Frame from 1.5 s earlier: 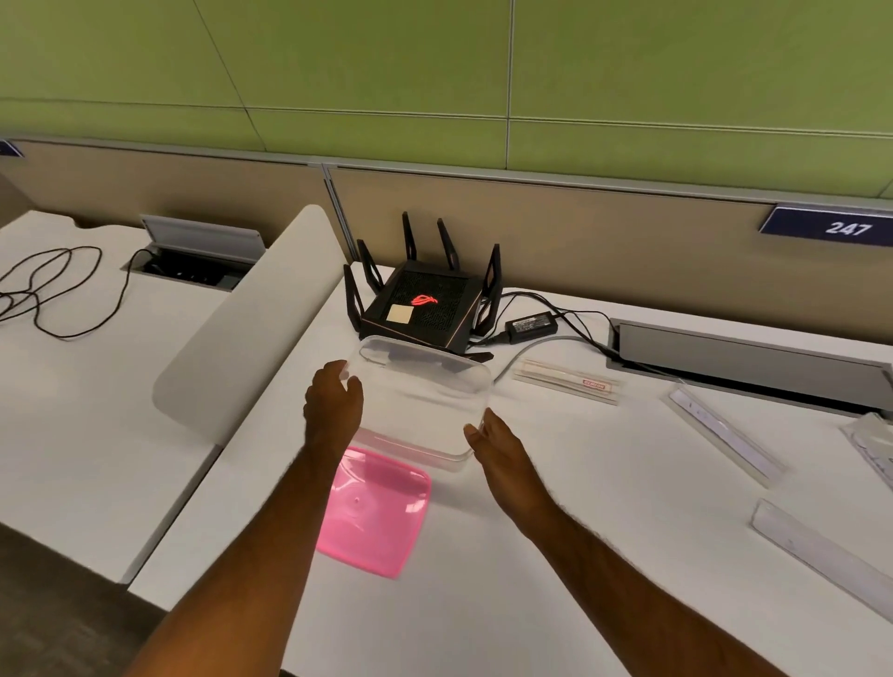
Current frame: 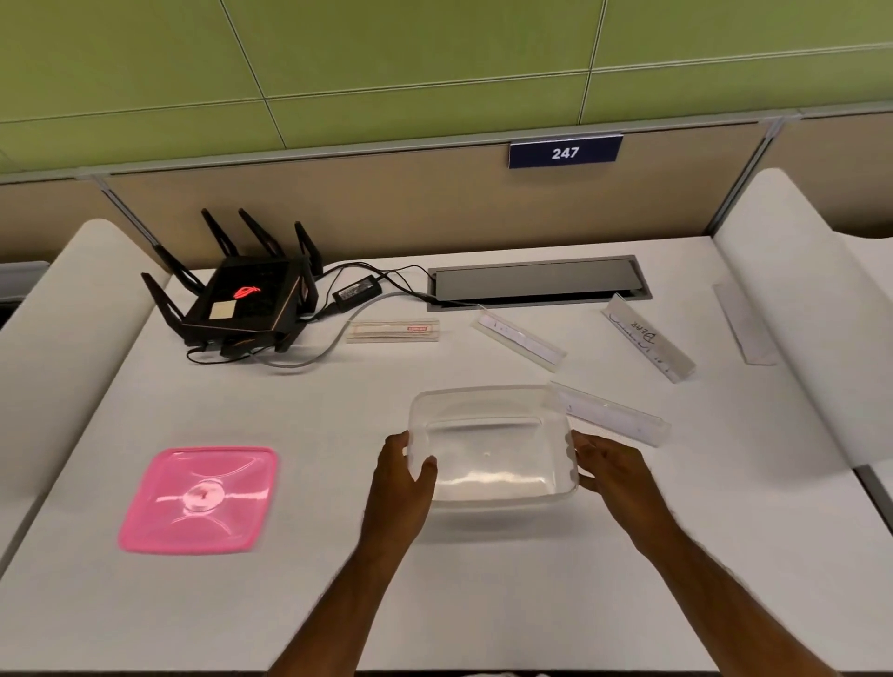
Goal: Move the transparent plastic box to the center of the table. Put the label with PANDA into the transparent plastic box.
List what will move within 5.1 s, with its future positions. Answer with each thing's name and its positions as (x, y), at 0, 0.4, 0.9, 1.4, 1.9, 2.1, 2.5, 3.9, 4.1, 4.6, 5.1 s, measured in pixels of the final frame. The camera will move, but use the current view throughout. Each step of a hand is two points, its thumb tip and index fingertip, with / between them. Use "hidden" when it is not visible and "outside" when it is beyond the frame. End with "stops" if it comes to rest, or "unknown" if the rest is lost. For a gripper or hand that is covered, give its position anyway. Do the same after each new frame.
transparent plastic box: (491, 447) (508, 486) (508, 507) stops
PANDA label: (392, 331) (392, 331) (392, 331) (392, 331) (392, 331) (392, 331) (392, 331) (400, 325) (405, 328) (415, 325) (430, 350)
left hand: (430, 457)/(414, 434) (447, 495)/(434, 476) (451, 516)/(433, 499) (410, 464)/(403, 470) (373, 366)/(363, 361) (370, 361)/(354, 350) (366, 339)/(339, 326) (372, 336)/(337, 313) (374, 344)/(341, 315) (392, 345)/(345, 316) (404, 360)/(363, 335)
right hand: (579, 440)/(560, 433) (602, 490)/(588, 474) (612, 516)/(595, 500) (615, 459)/(602, 457) (510, 346)/(501, 348) (486, 342)/(477, 344) (440, 338)/(450, 323) (434, 345)/(449, 309) (447, 349)/(461, 307) (462, 355)/(479, 305) (488, 352)/(500, 315)

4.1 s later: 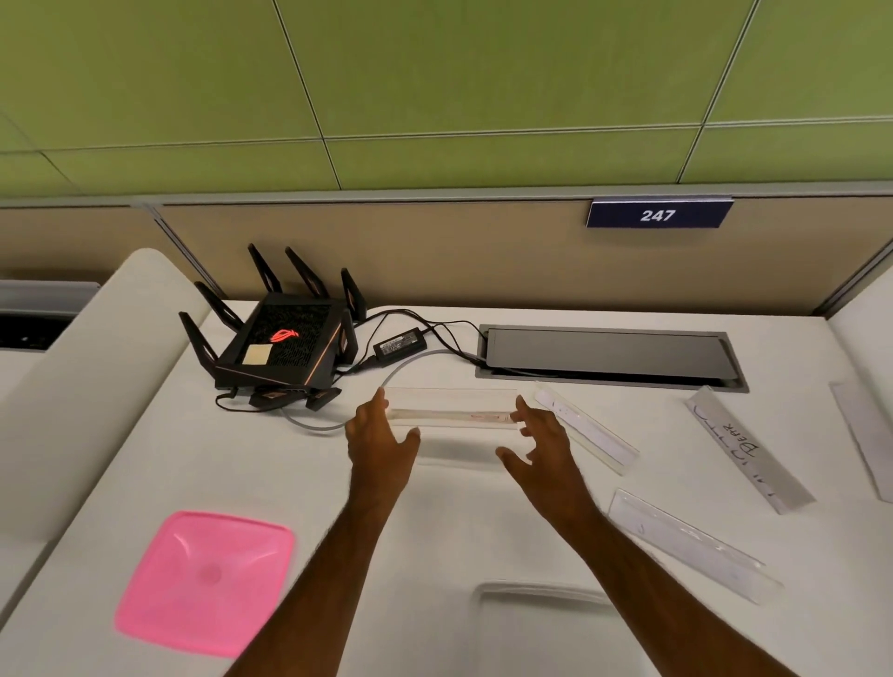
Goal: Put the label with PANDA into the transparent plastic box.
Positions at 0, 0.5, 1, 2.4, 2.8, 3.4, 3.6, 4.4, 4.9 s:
PANDA label: (452, 410) (466, 421) (484, 465) (560, 539) (564, 541) (570, 592) (571, 619) (563, 629) (559, 626)
left hand: (415, 429)/(381, 390) (438, 449)/(385, 404) (452, 485)/(404, 437) (524, 595)/(484, 512) (529, 596)/(488, 513) (541, 662)/(503, 573) outside/(508, 594) (513, 649)/(514, 624) (497, 662)/(497, 657)
right hand: (501, 450)/(521, 398) (524, 481)/(550, 418) (566, 510)/(585, 455) (671, 555)/(652, 548) (680, 558)/(660, 543) (665, 653)/(668, 601) outside/(670, 631) (648, 667)/(641, 628) (643, 659)/(637, 641)

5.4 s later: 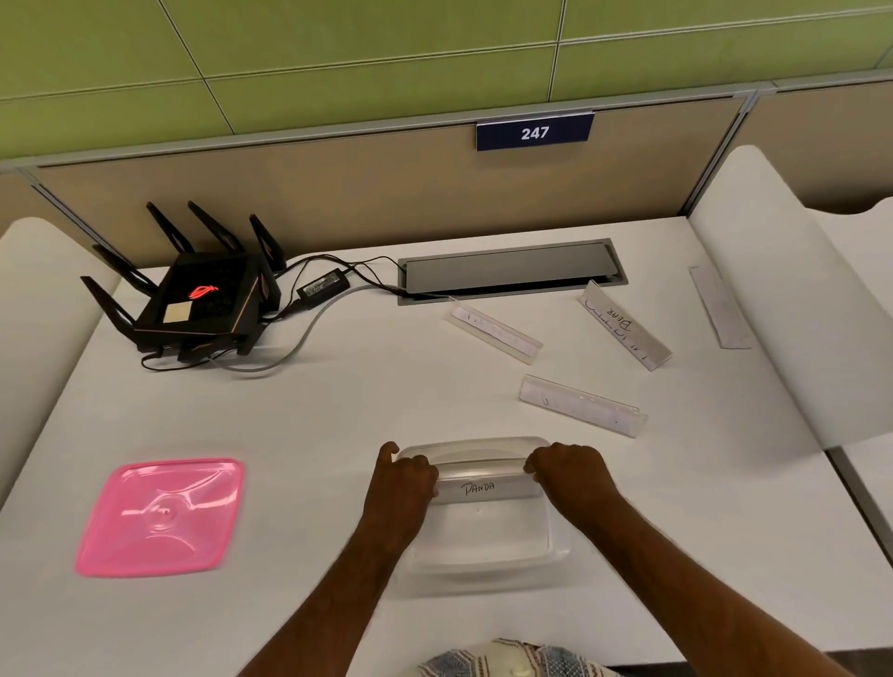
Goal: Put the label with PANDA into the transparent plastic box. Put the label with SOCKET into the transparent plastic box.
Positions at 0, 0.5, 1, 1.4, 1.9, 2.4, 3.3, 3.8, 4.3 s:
SOCKET label: (582, 405) (582, 405) (582, 405) (581, 402) (582, 401) (579, 391) (511, 401) (480, 429) (478, 450)
left hand: (420, 503)/(422, 504) (446, 484)/(438, 478) (502, 401)/(494, 391) (540, 400)/(522, 381) (548, 401)/(527, 377) (542, 398)/(518, 363) (455, 425)/(438, 359) (414, 451)/(410, 393) (418, 473)/(411, 419)
right hand: (544, 466)/(531, 459) (531, 466)/(531, 462) (604, 435)/(622, 420) (620, 440)/(645, 427) (629, 423)/(639, 429) (635, 408)/(641, 422) (583, 402)/(579, 419) (551, 415)/(553, 433) (545, 422)/(581, 451)

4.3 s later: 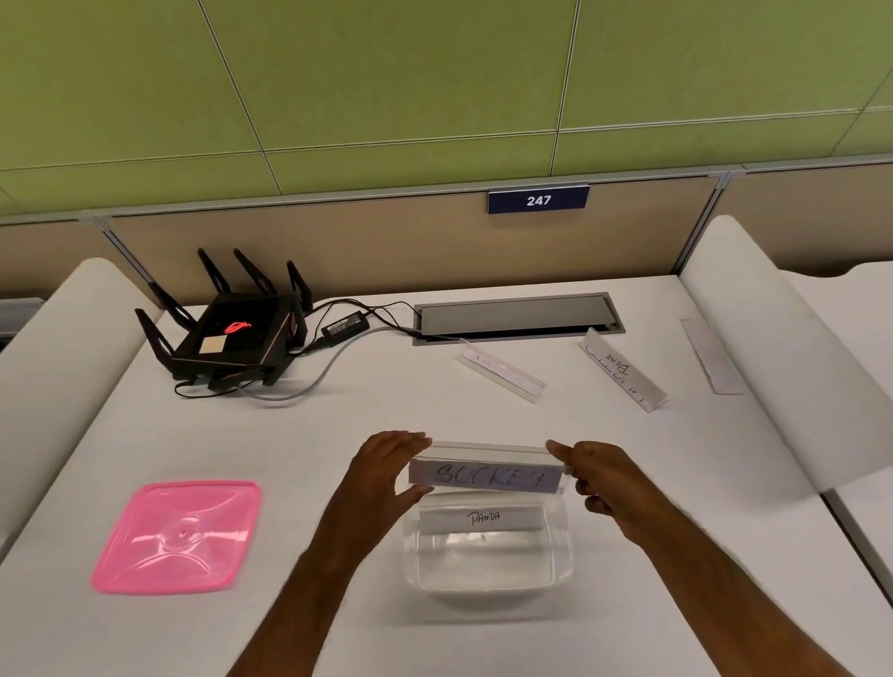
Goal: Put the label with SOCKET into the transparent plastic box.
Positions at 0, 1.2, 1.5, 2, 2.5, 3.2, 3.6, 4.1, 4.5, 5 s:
SOCKET label: (487, 469) (486, 489) (486, 490) (487, 505) (487, 539) (487, 552) stops
left hand: (431, 489)/(426, 439) (440, 525)/(424, 478) (440, 525)/(425, 478) (439, 537)/(420, 490) (441, 573)/(426, 518) (438, 561)/(428, 534) (422, 546)/(420, 537) (423, 535)/(423, 530) (433, 541)/(431, 524) (458, 447)/(445, 456)
right hand: (548, 444)/(581, 472) (544, 511)/(548, 451) (545, 512)/(548, 453) (546, 528)/(548, 483) (546, 570)/(537, 513) (542, 547)/(533, 518) (545, 552)/(537, 535) (538, 534)/(528, 516) (539, 557)/(533, 523) (528, 443)/(536, 452)

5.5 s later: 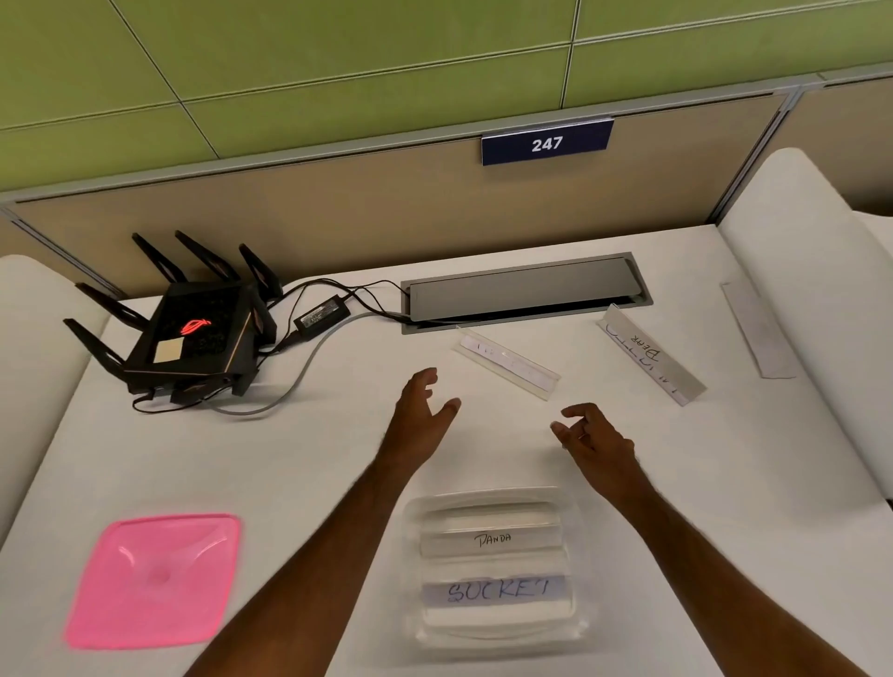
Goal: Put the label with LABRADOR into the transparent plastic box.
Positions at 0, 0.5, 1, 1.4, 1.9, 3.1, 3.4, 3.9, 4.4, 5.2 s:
LABRADOR label: (507, 364) (507, 364) (506, 362) (508, 361) (505, 377) (491, 473) (487, 476) (485, 490) (487, 492) (495, 534)
left hand: (455, 401)/(437, 371) (469, 364)/(439, 334) (477, 356)/(451, 327) (476, 364)/(452, 326) (467, 383)/(441, 337) (423, 500)/(415, 441) (423, 515)/(411, 452) (423, 533)/(411, 466) (423, 538)/(411, 471) (437, 580)/(437, 526)
right hand: (557, 425)/(564, 420) (544, 400)/(558, 390) (547, 387)/(546, 391) (559, 384)/(551, 392) (570, 387)/(552, 399) (574, 441)/(576, 458) (566, 475)/(562, 452) (550, 520)/(551, 464) (551, 524)/(553, 471) (559, 556)/(553, 520)

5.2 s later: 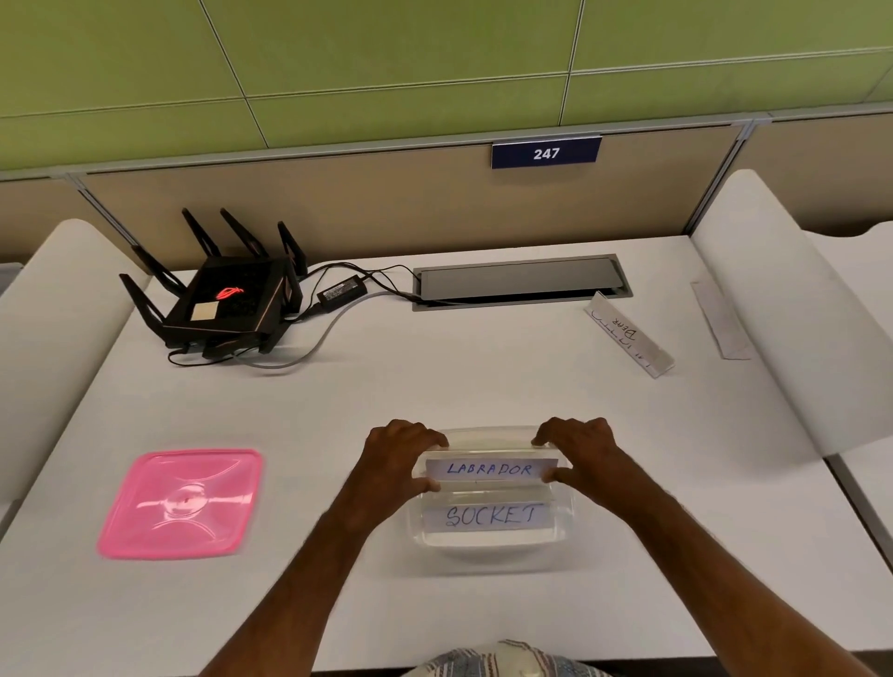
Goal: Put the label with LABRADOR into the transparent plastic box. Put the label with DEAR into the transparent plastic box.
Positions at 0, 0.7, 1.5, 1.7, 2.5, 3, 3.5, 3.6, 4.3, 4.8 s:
DEAR label: (628, 335) (628, 335) (628, 335) (628, 335) (628, 335) (628, 335) (629, 332) (630, 332) (605, 307) (570, 304)
left hand: (440, 490)/(442, 445) (441, 473)/(441, 451) (428, 464)/(429, 462) (460, 447)/(449, 449) (556, 356)/(545, 330) (604, 318)/(585, 285) (602, 318)/(598, 287) (602, 318)/(598, 288) (595, 293)/(569, 260) (572, 331)/(547, 317)
right hand: (543, 477)/(540, 445) (550, 455)/(528, 448) (557, 462)/(529, 452) (529, 448)/(520, 440) (629, 382)/(646, 368) (659, 367)/(679, 359) (670, 361)/(663, 365) (670, 359)/(663, 366) (633, 352)/(627, 363) (571, 349)/(561, 350)

